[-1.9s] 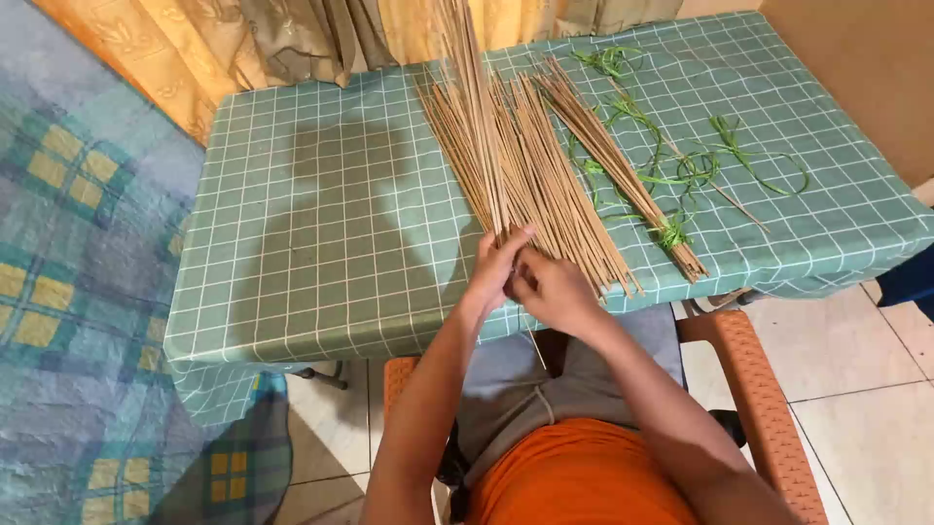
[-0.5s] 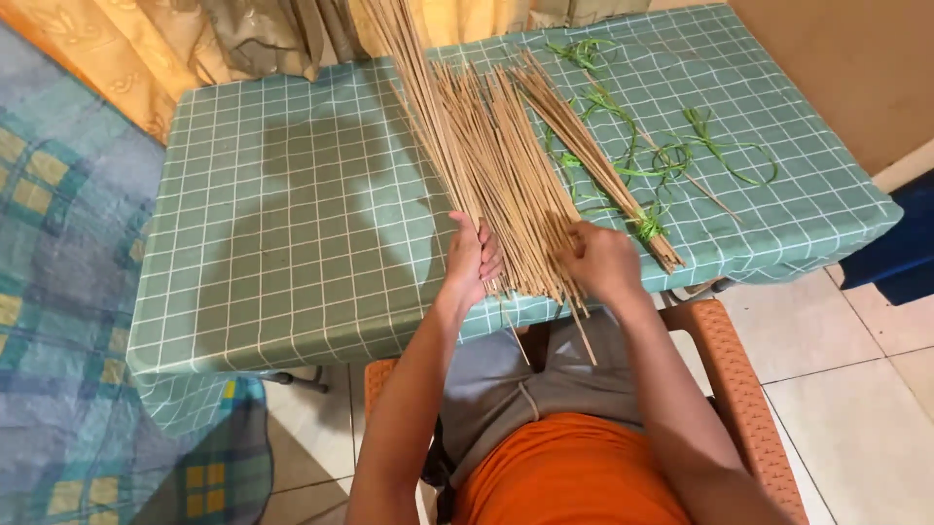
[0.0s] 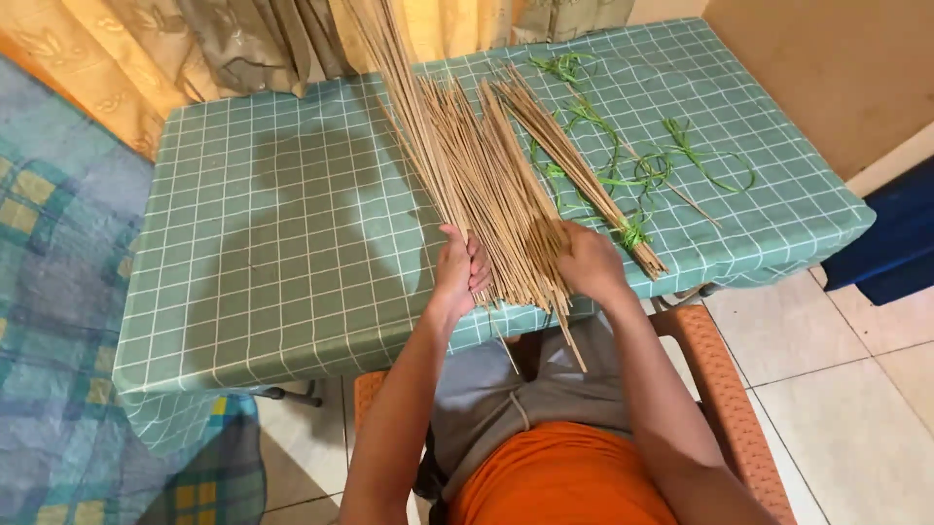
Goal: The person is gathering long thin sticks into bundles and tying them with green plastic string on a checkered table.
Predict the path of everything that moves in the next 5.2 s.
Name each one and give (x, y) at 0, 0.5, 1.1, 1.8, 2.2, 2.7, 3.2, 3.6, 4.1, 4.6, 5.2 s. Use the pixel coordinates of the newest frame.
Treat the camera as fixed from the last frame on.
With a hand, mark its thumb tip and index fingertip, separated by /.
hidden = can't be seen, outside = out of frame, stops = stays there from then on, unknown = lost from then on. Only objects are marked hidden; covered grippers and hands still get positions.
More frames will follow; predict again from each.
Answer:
untied bundle of thin sticks: (419, 139) (425, 138) (448, 148) (415, 162) (425, 161) (432, 161) (427, 148) (431, 148) (447, 153) (427, 160) (399, 170)
single thin stick: (518, 168) (536, 139) hidden hidden hidden hidden hidden hidden hidden hidden hidden
single thin stick: hidden hidden hidden hidden hidden hidden hidden (546, 175) (470, 172) hidden hidden
left hand: (437, 224)/(472, 253) (443, 224)/(478, 252) (498, 229)/(494, 244) (420, 223)/(465, 246) (423, 222)/(469, 250) (426, 222)/(476, 251) (429, 222)/(477, 251) (431, 222)/(479, 251) (486, 219)/(497, 247) (486, 226)/(483, 256) (478, 217)/(485, 257)
right hand: (562, 249)/(557, 227) (567, 233)/(566, 216) (489, 276)/(493, 270) (500, 331)/(512, 306) (489, 312)/(501, 299) (484, 311)/(498, 296) (557, 263)/(573, 256) (591, 240)/(592, 242) (504, 261)/(499, 257) (496, 312)/(501, 297) (501, 306)/(509, 299)

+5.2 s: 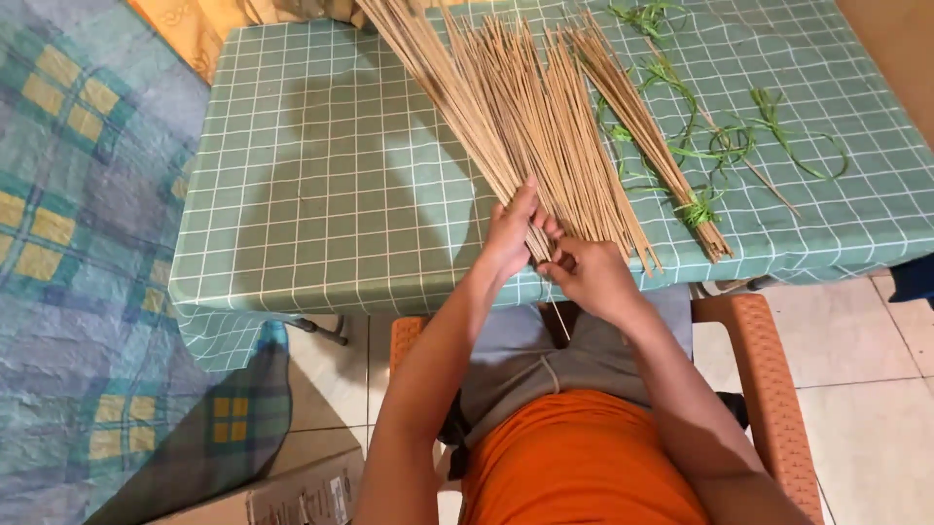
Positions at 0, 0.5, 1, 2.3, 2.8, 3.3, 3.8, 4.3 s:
untied bundle of thin sticks: (461, 117) (482, 107) (491, 102) (508, 94) (540, 96) (519, 98) (494, 95) (480, 96)
left hand: (536, 176)/(538, 219) (530, 170)/(534, 222) (485, 173)/(528, 217) (548, 177)/(550, 217) (574, 197)/(543, 212) (556, 186)/(552, 216) (529, 176)/(543, 216) (507, 174)/(533, 211)
right hand: (545, 272)/(555, 266) (541, 280)/(560, 269) (610, 246)/(617, 241) (568, 236)/(566, 229) (550, 247)/(552, 243) (548, 281)/(552, 267) (538, 260)/(543, 231) (531, 290)/(539, 229)

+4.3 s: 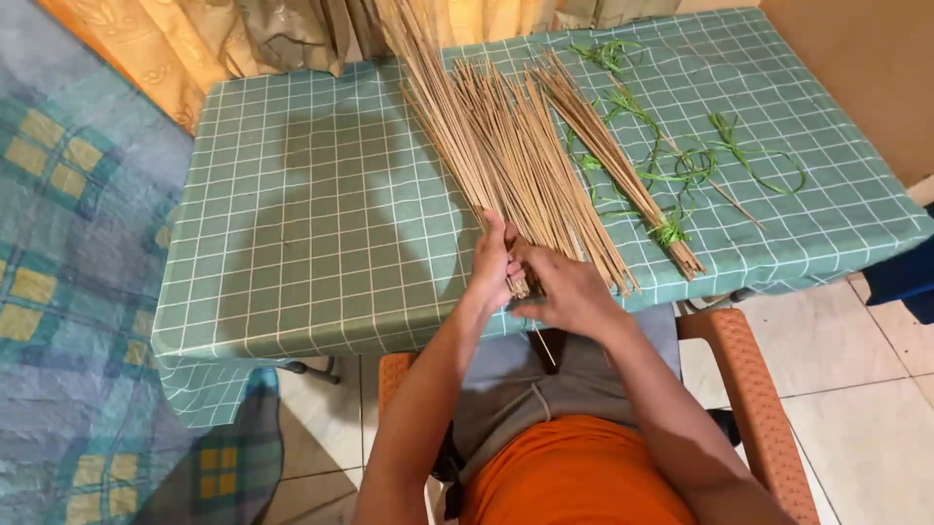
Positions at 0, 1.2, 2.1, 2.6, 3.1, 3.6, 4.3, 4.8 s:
untied bundle of thin sticks: (452, 134) (457, 132) (460, 132) (472, 123) (473, 127) (454, 131) (447, 135) (477, 135)
single thin stick: hidden hidden (509, 195) (504, 169) hidden hidden hidden hidden
left hand: (484, 206)/(511, 239) (475, 209)/(510, 240) (480, 211)/(511, 241) (517, 191)/(539, 220) (531, 185)/(536, 222) (451, 185)/(505, 226) (477, 201)/(512, 243) (486, 210)/(523, 250)
right hand: (515, 317)/(518, 257) (583, 251)/(578, 235) (584, 245)/(580, 248) (545, 279)/(548, 290) (538, 281)/(540, 293) (541, 294)/(535, 291) (538, 305)/(537, 281) (530, 310)/(536, 289)

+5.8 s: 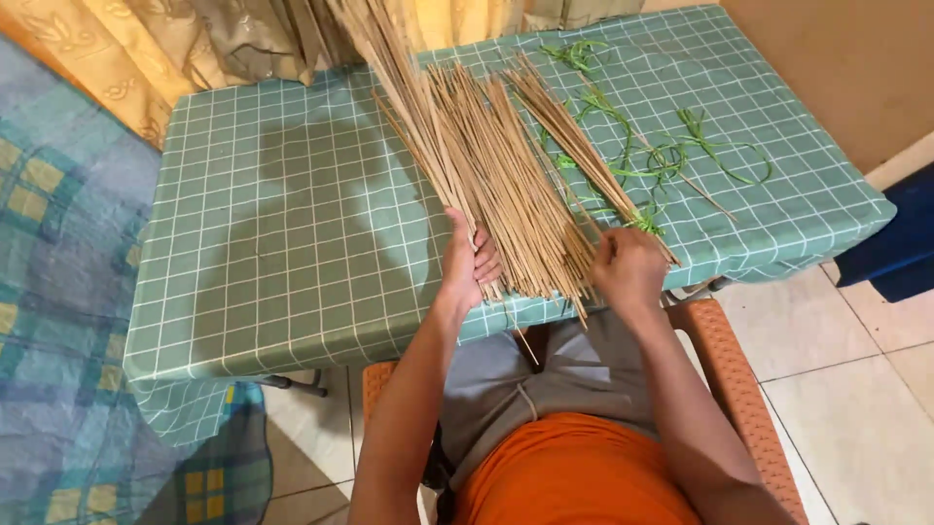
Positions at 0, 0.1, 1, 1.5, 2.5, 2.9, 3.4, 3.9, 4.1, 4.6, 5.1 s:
untied bundle of thin sticks: (422, 134) (422, 132) (432, 145) (427, 147) (386, 126) (370, 126) (403, 156) (418, 166) (428, 169) (418, 172) (396, 153)
single thin stick: (547, 160) (550, 157) (496, 151) (444, 173) hidden hidden hidden hidden hidden hidden hidden
left hand: (440, 210)/(479, 244) (440, 210)/(478, 244) (453, 209)/(496, 227) (481, 199)/(511, 206) (457, 184)/(483, 227) (445, 175)/(475, 224) (478, 201)/(498, 237) (481, 208)/(499, 239) (486, 210)/(511, 245) (473, 213)/(504, 246) (473, 205)/(484, 241)
right hand: (606, 243)/(606, 239) (610, 235)/(610, 233) (599, 226)/(596, 222) (555, 256)/(552, 251) (511, 314)/(514, 274) (520, 313)/(522, 284) (540, 299)/(536, 286) (537, 308)/(529, 285) (538, 298)/(530, 282) (525, 315)/(523, 286) (522, 304)/(518, 290)

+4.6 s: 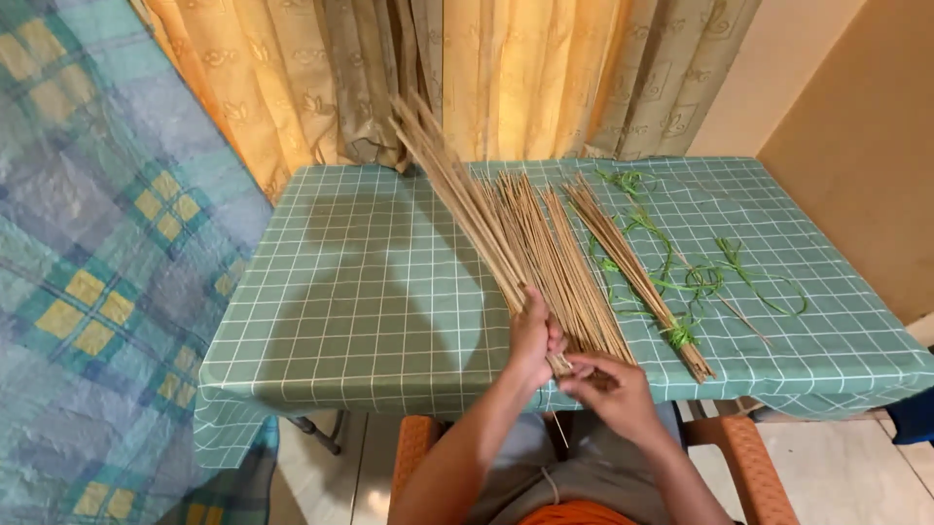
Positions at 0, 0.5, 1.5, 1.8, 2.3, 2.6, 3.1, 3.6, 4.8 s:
untied bundle of thin sticks: (487, 245) (472, 227) (488, 225) (490, 226) (491, 227) (501, 227) stops
single thin stick: hidden hidden (572, 248) (575, 243) (601, 237) hidden hidden hidden hidden
left hand: (527, 286)/(551, 320) (529, 280)/(533, 312) (490, 283)/(520, 318) (491, 282)/(521, 318) (492, 283)/(525, 316) (510, 285)/(530, 319) (538, 288)/(535, 324) (524, 287)/(522, 323) (523, 287)/(526, 321)
right hand: (561, 389)/(563, 361) (560, 378)/(557, 364) (596, 331)/(596, 319) (604, 323)/(606, 329) (614, 317)/(610, 306) (541, 350)/(543, 339) (538, 377)/(540, 362) (534, 372)/(545, 363) (620, 324)/(617, 324)

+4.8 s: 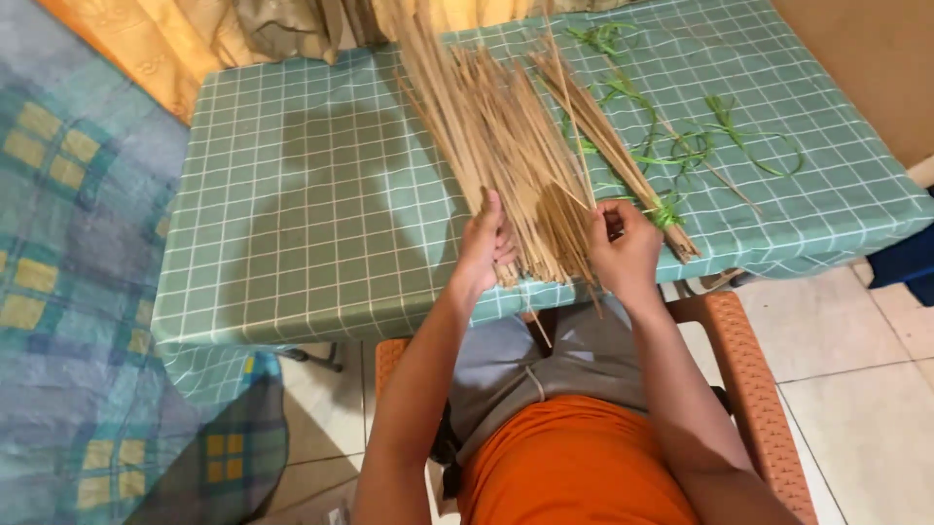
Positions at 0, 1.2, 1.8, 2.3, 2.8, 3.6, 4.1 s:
untied bundle of thin sticks: (454, 128) (461, 130) (454, 135) (440, 137) (436, 136) (409, 146) (442, 131)
single thin stick: (572, 117) (483, 144) (461, 149) (448, 150) (383, 178) hidden hidden
left hand: (491, 189)/(498, 226) (500, 192)/(525, 196) (484, 194)/(519, 200) (509, 197)/(514, 220) (512, 204)/(511, 222) (459, 188)/(474, 221) (497, 195)/(493, 238)
right hand: (600, 215)/(598, 216) (530, 239)/(527, 253) (517, 255)/(508, 270) (521, 257)/(516, 274) (516, 265)/(522, 276) (537, 337)/(540, 316) (499, 282)/(506, 279)

